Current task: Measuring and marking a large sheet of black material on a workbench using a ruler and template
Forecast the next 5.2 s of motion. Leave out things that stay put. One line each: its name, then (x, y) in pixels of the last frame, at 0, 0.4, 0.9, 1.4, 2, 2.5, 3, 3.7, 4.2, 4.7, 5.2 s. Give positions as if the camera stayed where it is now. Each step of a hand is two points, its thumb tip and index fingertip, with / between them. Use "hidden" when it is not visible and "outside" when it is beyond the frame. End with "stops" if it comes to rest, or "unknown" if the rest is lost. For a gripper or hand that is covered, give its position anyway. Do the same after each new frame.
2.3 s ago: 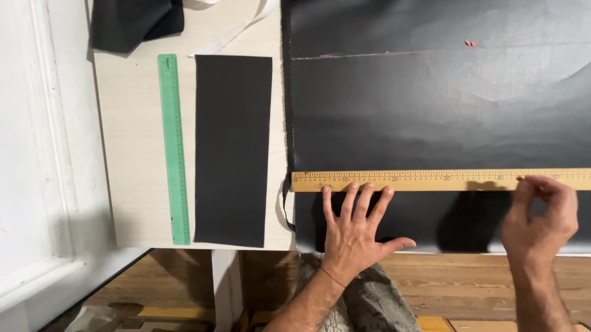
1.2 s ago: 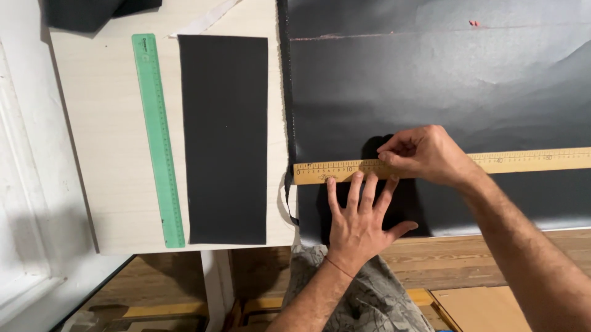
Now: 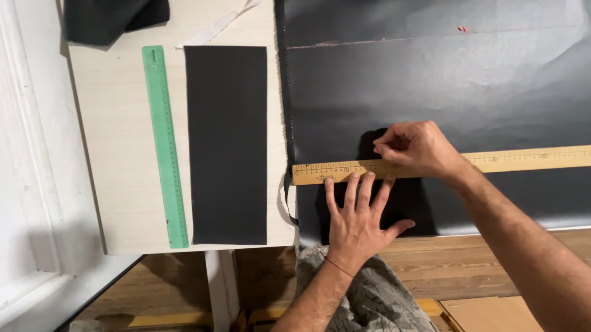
long wooden ruler: (480, 162) (506, 161) (465, 176) (462, 172) (462, 171) (523, 167) (577, 159) (575, 161) (578, 156) outside outside
small red tailor's chalk: (376, 150) (425, 140) (516, 152) (518, 149) (517, 148) (519, 145) (457, 154) (454, 153) (450, 146) (541, 145) outside
left hand: (416, 224)/(393, 176) (401, 221)/(369, 180) (438, 240)/(412, 184) (439, 240)/(420, 183) (440, 240)/(419, 183) (448, 238)/(426, 179) (450, 236)/(431, 176) (448, 236)/(430, 177) (448, 233)/(428, 180) unknown
right hand: (380, 155)/(380, 150) (429, 136)/(428, 136) (524, 145)/(524, 149) (528, 140)/(529, 145) (527, 140)/(527, 148) (523, 140)/(522, 142) (461, 154)/(458, 151) (457, 156)/(457, 151) (454, 154)/(453, 155) (552, 146)/(545, 139) outside

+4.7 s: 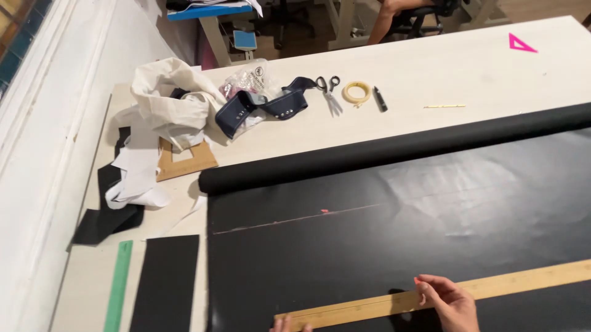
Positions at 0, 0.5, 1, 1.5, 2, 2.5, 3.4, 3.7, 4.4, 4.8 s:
long wooden ruler: (471, 290) (453, 298) (443, 298) (472, 297) (482, 289) (466, 289) (503, 286) (474, 294) (503, 287) (510, 284)
small red tailor's chalk: (416, 281) (501, 273) (506, 268) (470, 281) (416, 286) (410, 290) (445, 279) (478, 279) (522, 270) (522, 268)
right hand: (422, 281)/(418, 275) (501, 272)/(505, 271) (515, 266)/(514, 267) (473, 281)/(473, 279) (419, 287)/(422, 292) (411, 288)/(417, 294) (447, 274)/(452, 281) (482, 274)/(487, 283) (527, 264)/(535, 274) (524, 263)/(531, 271)

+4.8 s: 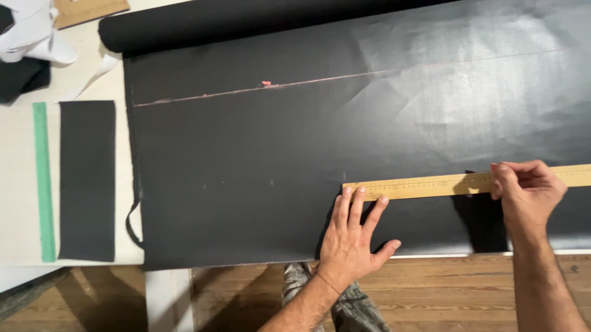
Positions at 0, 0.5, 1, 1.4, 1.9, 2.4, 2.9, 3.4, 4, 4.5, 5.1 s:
long wooden ruler: (466, 184) (516, 177) (516, 177) (514, 177) (538, 180) outside (575, 179) (557, 179) outside outside outside
small red tailor's chalk: (494, 167) (425, 172) (428, 174) (429, 169) (446, 165) (539, 187) outside outside outside (531, 163) (511, 166)
left hand: (398, 241)/(384, 196) (403, 238)/(388, 195) (403, 239)/(391, 195) (404, 240)/(392, 196) (405, 241)/(393, 198) (408, 243)/(399, 202) (480, 232)/(468, 194) (490, 232)/(483, 192) (491, 231)/(491, 193) (491, 227)/(494, 188) (491, 225)/(494, 187)
right hand: (499, 162)/(503, 172) (432, 169)/(440, 175) (436, 173)/(437, 177) (432, 169)/(435, 174) (454, 159)/(459, 165) (549, 189)/(546, 190) outside outside outside (533, 162)/(539, 164) (515, 164)/(521, 167)

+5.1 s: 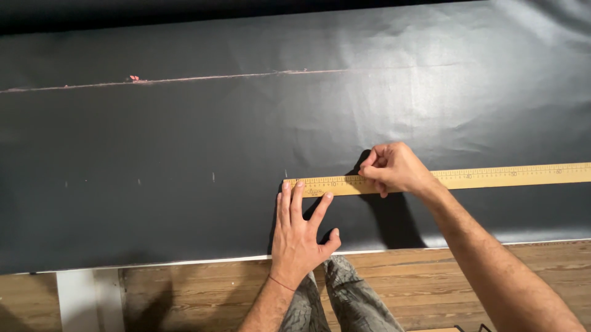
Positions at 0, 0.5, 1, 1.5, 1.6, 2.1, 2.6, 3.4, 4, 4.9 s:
long wooden ruler: (448, 179) (446, 179) (453, 181) (466, 187) (470, 185) (475, 182) (482, 181) (540, 179) (540, 180) (559, 183)
small red tailor's chalk: (361, 172) (362, 171) (367, 166) (469, 158) (475, 154) (472, 153) (474, 152) (435, 171) (434, 170) (546, 168)
left hand: (333, 228)/(331, 192) (333, 228)/(330, 193) (334, 228)/(332, 193) (384, 236)/(386, 198) (390, 233)/(393, 195) (396, 230)/(397, 194) (397, 229)/(399, 193) (400, 230)/(405, 194) (400, 231)/(405, 195) (467, 228)/(473, 195)
right hand: (364, 170)/(368, 174) (367, 171)/(368, 173) (377, 165)/(377, 168) (473, 152)/(475, 158) (478, 149)/(481, 157) (476, 148)/(479, 155) (477, 148)/(480, 154) (440, 171)/(439, 174) (437, 168)/(435, 170) (553, 162)/(556, 168)

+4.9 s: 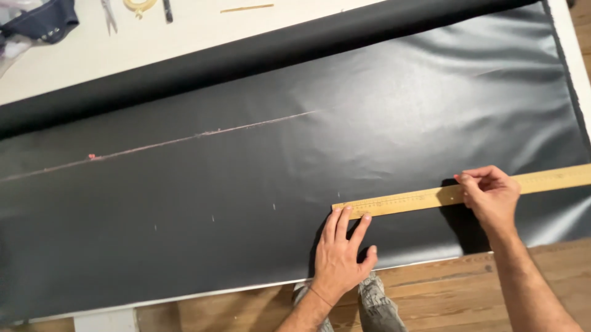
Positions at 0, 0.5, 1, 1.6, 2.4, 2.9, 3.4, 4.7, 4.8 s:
long wooden ruler: (454, 195) (458, 189) (524, 178) (510, 179) (511, 180) (587, 175) (534, 174) outside outside
small red tailor's chalk: (457, 178) (461, 176) (435, 177) (416, 183) (415, 181) (502, 170) (529, 157) (484, 169) (489, 170)
left hand: (371, 248)/(368, 216) (384, 239)/(377, 210) (384, 237)/(380, 209) (387, 236)/(382, 208) (387, 237)/(384, 208) (432, 242)/(424, 208) (462, 229)/(454, 196) stops
right hand: (462, 172)/(465, 178) (467, 172)/(468, 174) (436, 177)/(441, 180) (420, 183)/(420, 185) (418, 178)/(421, 180) (504, 164)/(509, 168) (534, 151)/(537, 156) (487, 168)/(486, 170) (489, 168)/(491, 170)

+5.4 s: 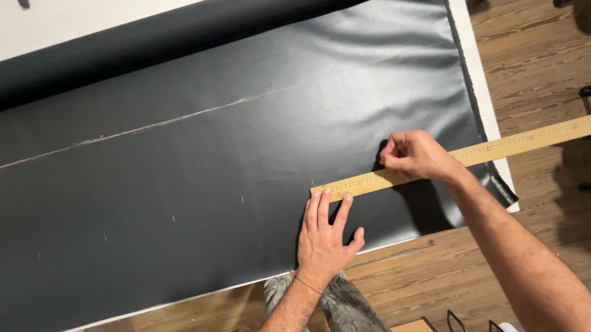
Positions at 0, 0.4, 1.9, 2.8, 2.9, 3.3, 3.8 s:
long wooden ruler: (464, 157) (472, 156) (570, 132) (568, 129) (564, 130) (549, 135) (544, 137)
small red tailor's chalk: (381, 163) (386, 163) (480, 144) (474, 138) (468, 142) (456, 150) (453, 146)
left hand: (359, 226)/(350, 197) (359, 226)/(351, 196) (440, 217)/(425, 179) stops
right hand: (381, 162)/(387, 165) (390, 160)/(394, 162) (485, 139)/(487, 143) (479, 137)/(476, 137) (475, 141)/(469, 142) (457, 148)/(458, 149) (457, 145)/(456, 147)

